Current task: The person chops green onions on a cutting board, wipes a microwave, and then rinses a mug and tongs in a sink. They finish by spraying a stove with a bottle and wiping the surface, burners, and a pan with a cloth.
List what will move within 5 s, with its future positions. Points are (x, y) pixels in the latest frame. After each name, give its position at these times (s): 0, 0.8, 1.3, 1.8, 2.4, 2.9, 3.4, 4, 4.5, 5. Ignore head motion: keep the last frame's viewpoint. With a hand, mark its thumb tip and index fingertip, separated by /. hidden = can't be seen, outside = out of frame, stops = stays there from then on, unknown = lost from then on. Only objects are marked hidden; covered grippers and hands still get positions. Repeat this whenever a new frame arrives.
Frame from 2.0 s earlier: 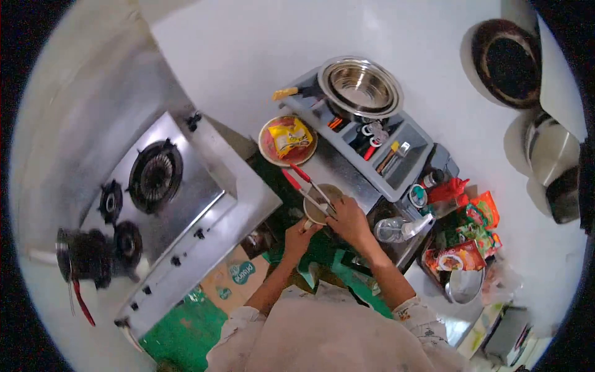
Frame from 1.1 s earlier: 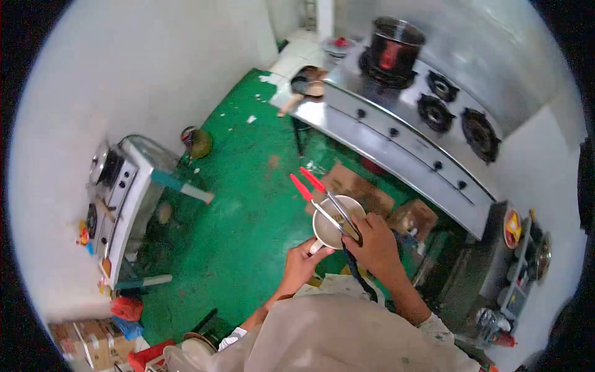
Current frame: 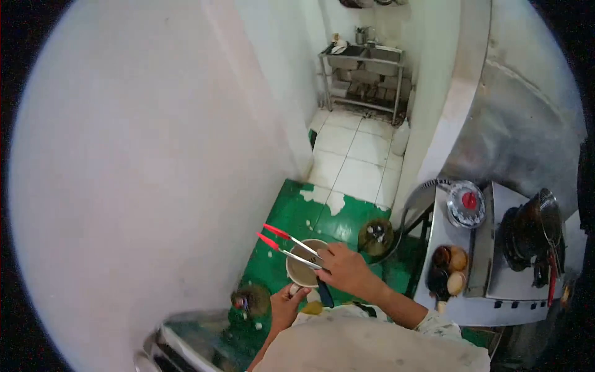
cream mug: (308, 263) (338, 80) (372, 54) (383, 51) (380, 63) (380, 74) (375, 75) (384, 61) hidden hidden
red-tipped metal tongs: (291, 247) (334, 69) (372, 48) (383, 46) (381, 60) (381, 62) (375, 61) (383, 60) hidden hidden
dark-handled utensil: (324, 290) (340, 77) (370, 53) (383, 49) (381, 62) (379, 64) (380, 64) (382, 64) hidden hidden
left hand: (307, 288)/(304, 284) (334, 84)/(333, 88) (367, 55)/(367, 58) (379, 51)/(379, 54) (378, 62)/(376, 65) (372, 80)/(372, 83) (367, 83)/(368, 87) (379, 60)/(379, 59) (409, 91)/(414, 90) (417, 148)/(418, 150)
right hand: (320, 270)/(322, 253) (342, 72)/(346, 65) (375, 49)/(379, 48) (385, 46)/(389, 46) (381, 60)/(386, 61) (381, 64)/(385, 64) (378, 63)/(381, 63) (388, 63)/(390, 62) (391, 102)/(393, 103) (356, 165)/(353, 169)

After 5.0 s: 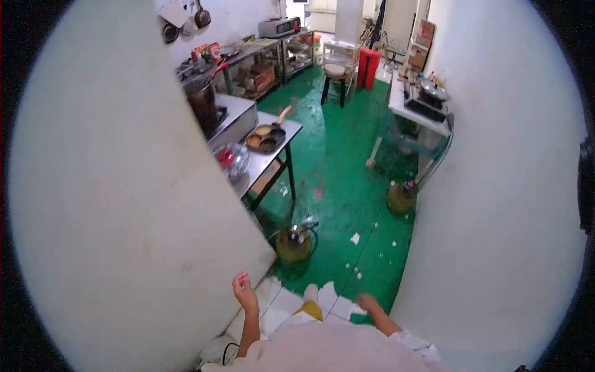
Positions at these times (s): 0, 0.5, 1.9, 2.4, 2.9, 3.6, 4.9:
clear spray bottle: hidden (201, 60) (201, 60) (201, 60) (205, 57) (288, 48) (400, 54)
left hand: (246, 279)/(245, 275) (331, 149)/(332, 149) (249, 66)/(248, 68) (209, 65)/(208, 67) (200, 67)/(200, 69) (270, 47)/(271, 48) (394, 59)/(395, 60)
right hand: (356, 303)/(358, 301) (408, 264)/(408, 269) (278, 73)/(279, 73) (207, 59)/(207, 58) (204, 59)/(205, 60) (287, 50)/(292, 51) (399, 57)/(403, 60)

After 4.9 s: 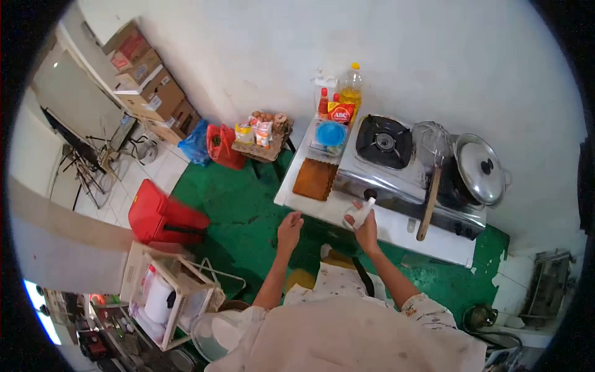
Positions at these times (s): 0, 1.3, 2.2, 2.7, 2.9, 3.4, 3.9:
clear spray bottle: (358, 215) (358, 202) stops
orange cloth: (315, 179) (291, 153) (278, 136) (282, 116) (291, 132) (302, 132) (280, 116)
left hand: (302, 216)/(300, 211) (268, 126)/(268, 131) (251, 110)/(252, 106) (251, 89)/(254, 84) (271, 112)/(268, 111) (247, 119)/(250, 112) (216, 93)/(219, 90)
right hand: (344, 214)/(355, 201) (305, 141)/(311, 139) (286, 100)/(290, 93) (292, 85)/(296, 82) (281, 81)/(284, 78) (325, 93)/(326, 90) (335, 96)/(338, 94)

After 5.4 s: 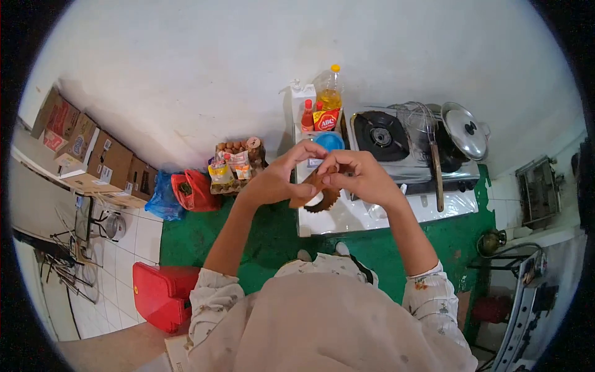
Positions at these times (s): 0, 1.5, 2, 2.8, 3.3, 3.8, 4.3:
clear spray bottle: (381, 210) (381, 210) (381, 210) (331, 182) (368, 272) hidden hidden
left hand: (317, 182)/(321, 156) (310, 188)/(311, 180) (335, 211)/(337, 193) (310, 218)/(313, 205) (356, 265)/(362, 254) (415, 311)/(411, 307) (465, 330)/(461, 328)
right hand: (329, 179)/(323, 172) (345, 188)/(344, 181) (377, 215)/(399, 209) (323, 189)/(337, 171) (372, 272)/(373, 264) (454, 333)/(456, 331) outside

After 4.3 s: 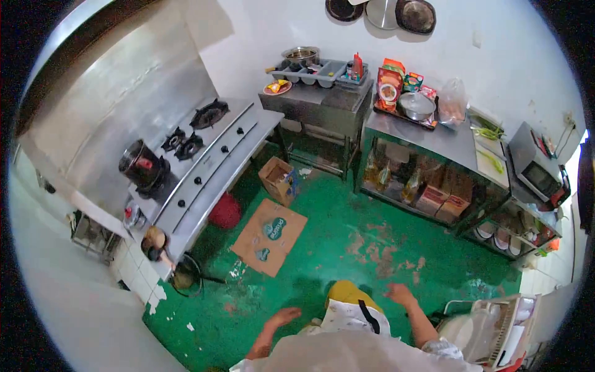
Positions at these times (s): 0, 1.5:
left hand: (301, 313)/(299, 309) (276, 81)/(271, 76)
right hand: (383, 293)/(386, 286) (275, 76)/(277, 79)

